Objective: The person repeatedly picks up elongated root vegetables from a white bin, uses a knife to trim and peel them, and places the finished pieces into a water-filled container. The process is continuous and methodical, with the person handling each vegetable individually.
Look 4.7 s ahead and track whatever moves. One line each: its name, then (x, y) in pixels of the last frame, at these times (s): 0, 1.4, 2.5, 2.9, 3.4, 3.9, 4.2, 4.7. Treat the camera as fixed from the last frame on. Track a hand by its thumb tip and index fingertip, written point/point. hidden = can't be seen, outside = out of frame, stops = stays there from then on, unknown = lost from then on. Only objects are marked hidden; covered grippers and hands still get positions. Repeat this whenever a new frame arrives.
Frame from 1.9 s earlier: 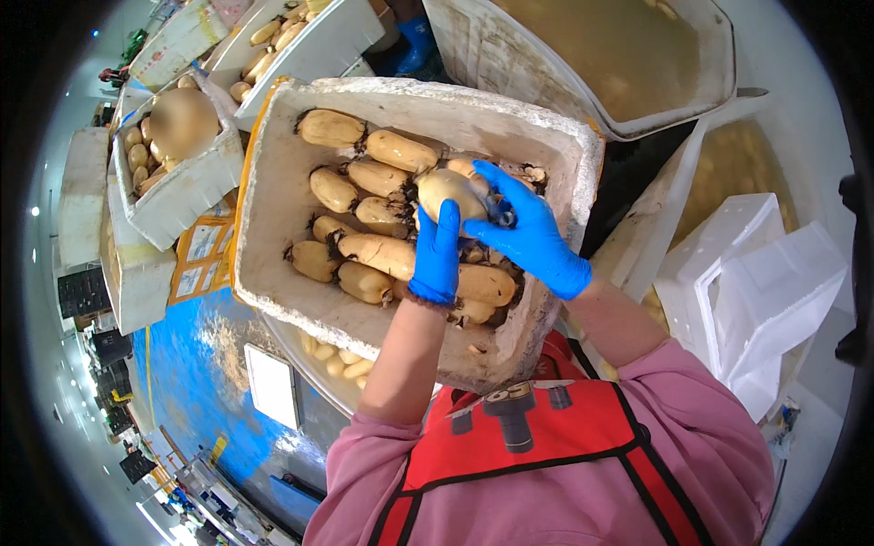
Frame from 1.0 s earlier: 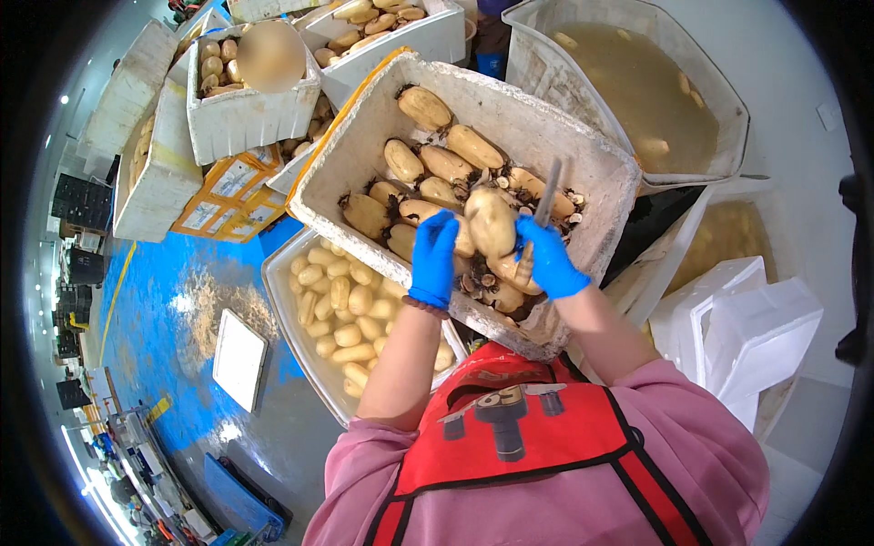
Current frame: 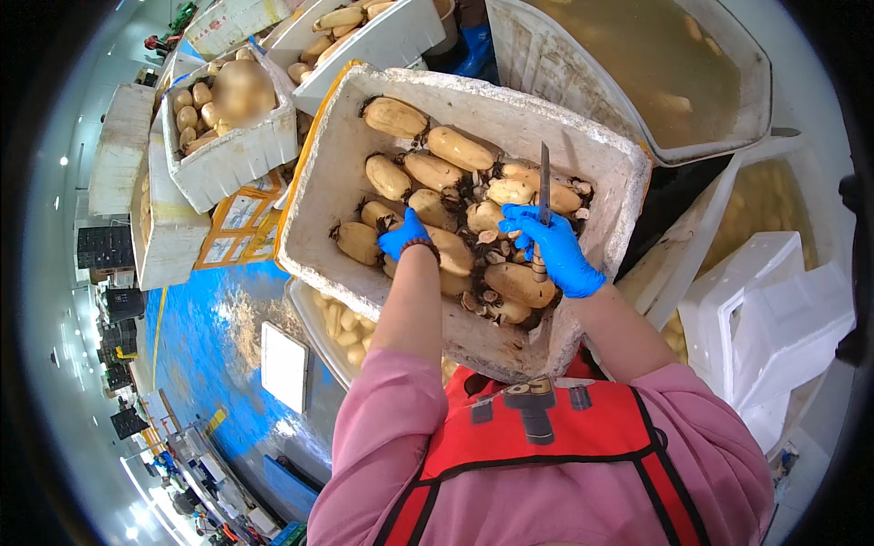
knife with wooden handle: (545, 198) (469, 186) (536, 182) (600, 108) (493, 221) (497, 224) (511, 208) (544, 172)
long thick lotus root segment: (440, 246) (475, 198) (329, 236) (437, 262) (476, 285) (478, 280) (539, 248) (476, 169)
thick tan lotus root segment: (519, 284) (501, 253) (476, 195) (539, 137) (483, 148) (488, 150) (515, 158) (515, 158)
left hand: (409, 210)/(389, 237) (506, 220)/(474, 189) (297, 239)/(298, 212) (393, 274)/(413, 246) (487, 288)/(483, 258) (490, 293)/(474, 252) (550, 299)/(524, 217) (434, 158)/(459, 149)
right hand: (521, 217)/(508, 209) (511, 181)/(503, 168) (517, 177)/(505, 193) (574, 109)/(564, 101) (517, 224)/(512, 218) (515, 225)/(517, 224) (512, 252)/(518, 248) (513, 204)/(507, 176)

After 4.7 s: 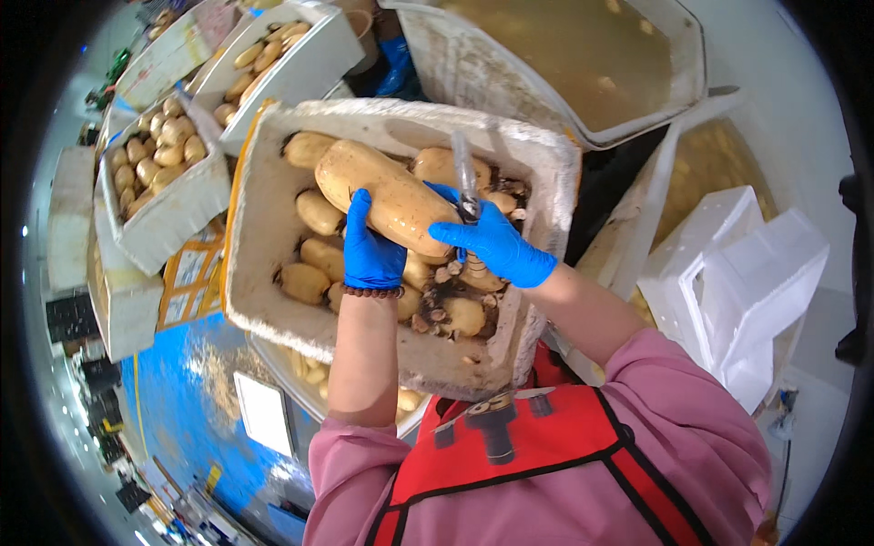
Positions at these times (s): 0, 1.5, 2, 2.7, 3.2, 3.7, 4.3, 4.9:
knife with wooden handle: (466, 184) (483, 232) (403, 277) (389, 198) (448, 226) (389, 264) (414, 200) (576, 116)
long thick lotus root segment: (388, 199) (586, 111) stops
thick tan lotus root segment: (448, 168) (413, 240) (403, 305) (384, 278) (373, 251) (395, 268) (388, 262) (496, 122)
left hand: (352, 190)/(380, 174) (363, 231)/(412, 210) (419, 319)/(396, 269) (413, 305)/(367, 235) (350, 251)/(361, 224) (431, 293)/(392, 247) (418, 279)/(360, 235) (461, 159)/(420, 70)
right hand: (437, 225)/(430, 195) (455, 238)/(444, 215) (439, 268)/(425, 250) (385, 240)/(395, 232) (425, 253)/(419, 259) (433, 246)/(432, 240) (396, 227)/(397, 204) (560, 115)/(538, 121)

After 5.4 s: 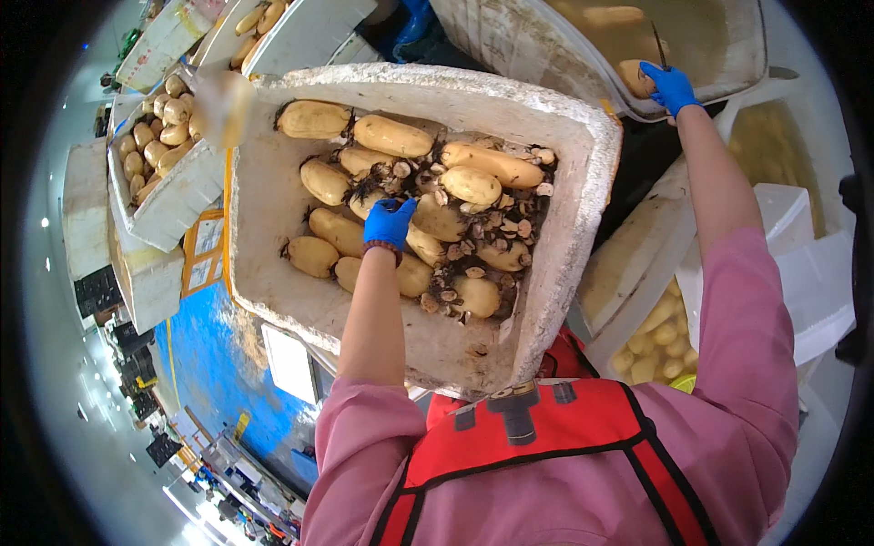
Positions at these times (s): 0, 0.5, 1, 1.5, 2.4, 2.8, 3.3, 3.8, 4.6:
knife with wooden handle: (662, 57) (641, 57) (675, 136) (419, 246) (441, 265) (491, 220) (418, 252) (422, 248) hidden
plump pale lotus root segment: (350, 274) (350, 274) (357, 266) (349, 360) (387, 339) (393, 325) (409, 286) (408, 288) (404, 279)
grooved pale lotus root segment: (313, 255) (313, 255) (312, 256) (303, 225) (407, 205) (444, 155) (436, 181) (430, 180) (403, 168)
left hand: (415, 201)/(396, 202) (365, 240)/(311, 250) (357, 240)/(330, 238) (351, 354)/(324, 259) (427, 331)/(371, 270) (420, 338)/(379, 249) (436, 298)/(408, 255) (434, 299)/(413, 258) (430, 292)/(401, 245)
right hand: (643, 62)/(650, 72) (630, 75)/(628, 80) (625, 155)/(608, 133) (387, 297)/(382, 251) (436, 275)/(434, 261) (443, 259)/(436, 240) (458, 259)/(459, 253) (459, 252)/(460, 249) (472, 237)/(479, 237)

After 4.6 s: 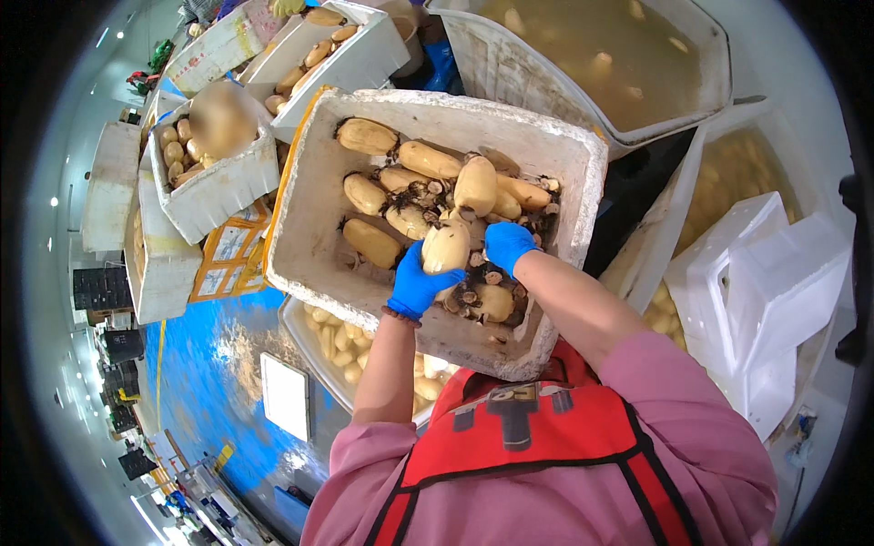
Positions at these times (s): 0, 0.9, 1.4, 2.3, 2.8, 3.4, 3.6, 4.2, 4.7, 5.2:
knife with wooden handle: hidden (439, 246) (479, 188) (427, 234) (464, 201) (657, 92) (636, 93) (602, 104) (441, 250) (492, 191)
plump pale lotus root segment: (445, 248) (418, 258) (429, 265) (422, 239) (412, 228) (631, 101) (625, 121) hidden hidden hidden
grooved pale lotus root segment: (475, 184) (475, 184) (475, 184) (475, 184) (475, 184) (475, 184) (450, 172) (435, 196) (428, 275) (417, 289)
left hand: (461, 271)/(436, 237) (447, 284)/(406, 235) (449, 302)/(412, 248) (448, 258)/(416, 225) (389, 226)/(419, 206) (440, 209)/(418, 173) (446, 206)/(432, 164) (400, 203)/(423, 191) (449, 284)/(419, 236) (430, 298)/(409, 237)
right hand: (492, 245)/(497, 246) (467, 237)/(464, 211) (471, 229)/(469, 218) (461, 223)/(456, 212) (447, 234)/(439, 201) (638, 93)/(642, 109) (623, 100)/(632, 118) (582, 119)/(568, 107) (471, 246)/(474, 238) (506, 203)/(514, 206)

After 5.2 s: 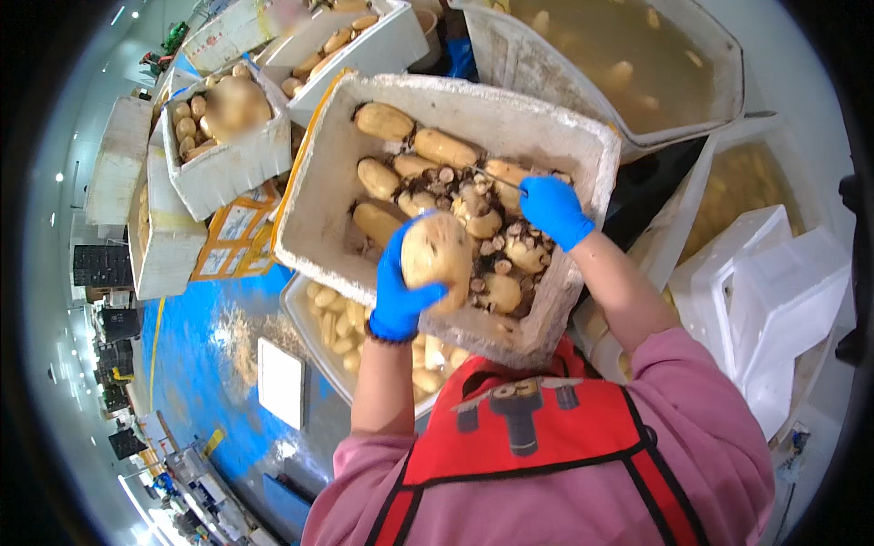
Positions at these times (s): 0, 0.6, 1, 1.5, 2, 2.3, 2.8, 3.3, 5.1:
knife with wooden handle: (505, 182) (517, 180) (518, 177) (467, 216) (429, 214) (458, 195) (520, 156) (666, 105) (601, 156)
grooved pale lotus root segment: (437, 257) (451, 207) (471, 225) (452, 249) (424, 237) (409, 228) (470, 165) (642, 115) hidden
left hand: (443, 276)/(424, 216) (421, 210)/(413, 193) (397, 222)/(408, 207) (457, 250)/(451, 220) (438, 253)/(410, 222) (416, 251)/(386, 212) (443, 172)/(468, 163) (358, 203)/(364, 203) (467, 272)/(473, 233)
right hand: (519, 194)/(526, 197) (493, 199)/(486, 182) (503, 192)/(492, 172) (498, 218)/(488, 194) (463, 216)/(460, 210) (498, 191)/(499, 189) (494, 176)/(490, 161) (649, 111)/(651, 123) (577, 172)/(561, 164)

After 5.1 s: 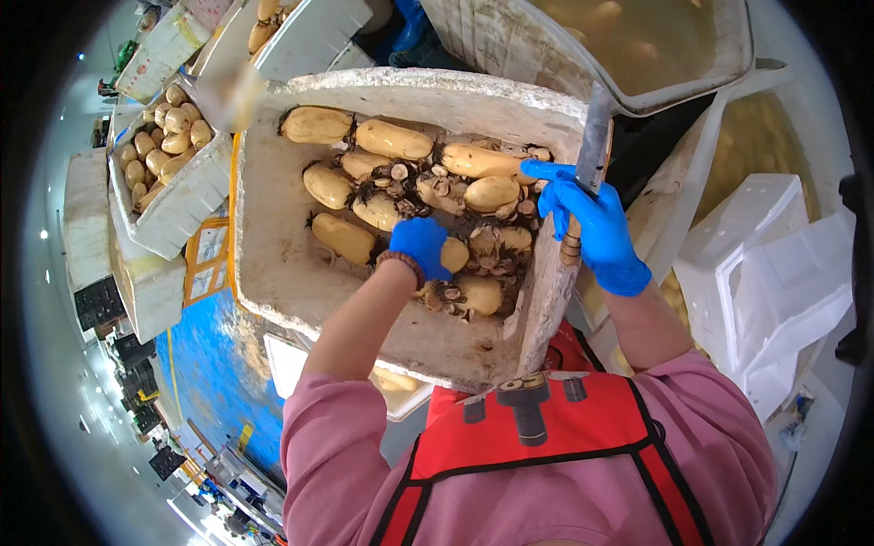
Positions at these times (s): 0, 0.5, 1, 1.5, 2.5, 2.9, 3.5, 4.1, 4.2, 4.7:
knife with wooden handle: (590, 157) (484, 250) (399, 258) (456, 241) (415, 218) (435, 198) (455, 168) (425, 240) (422, 254) (424, 204)
rounded pale lotus root segment: (448, 254) (426, 259) (395, 278) (385, 286) (366, 255) (368, 248) (372, 301) (401, 285) (406, 288) (393, 282)
oval pale lotus root segment: hidden (470, 245) (400, 210) (391, 205) stops
left hand: (440, 279)/(443, 230) (437, 286)/(412, 243) (417, 293)/(387, 257) (392, 313)/(381, 252) (332, 258)/(363, 222) (364, 255)/(356, 218) (407, 327)/(348, 254) (396, 301)/(387, 257) (412, 303)/(400, 264) (359, 291)/(385, 252)
right hand: (557, 183)/(534, 168) (473, 262)/(471, 253) (435, 271)/(440, 264) (478, 253)/(483, 249) (390, 265)/(392, 253) (426, 234)/(430, 204) (484, 178)/(485, 175) (429, 266)/(417, 240) (441, 265)/(427, 243) (428, 252)/(428, 217)

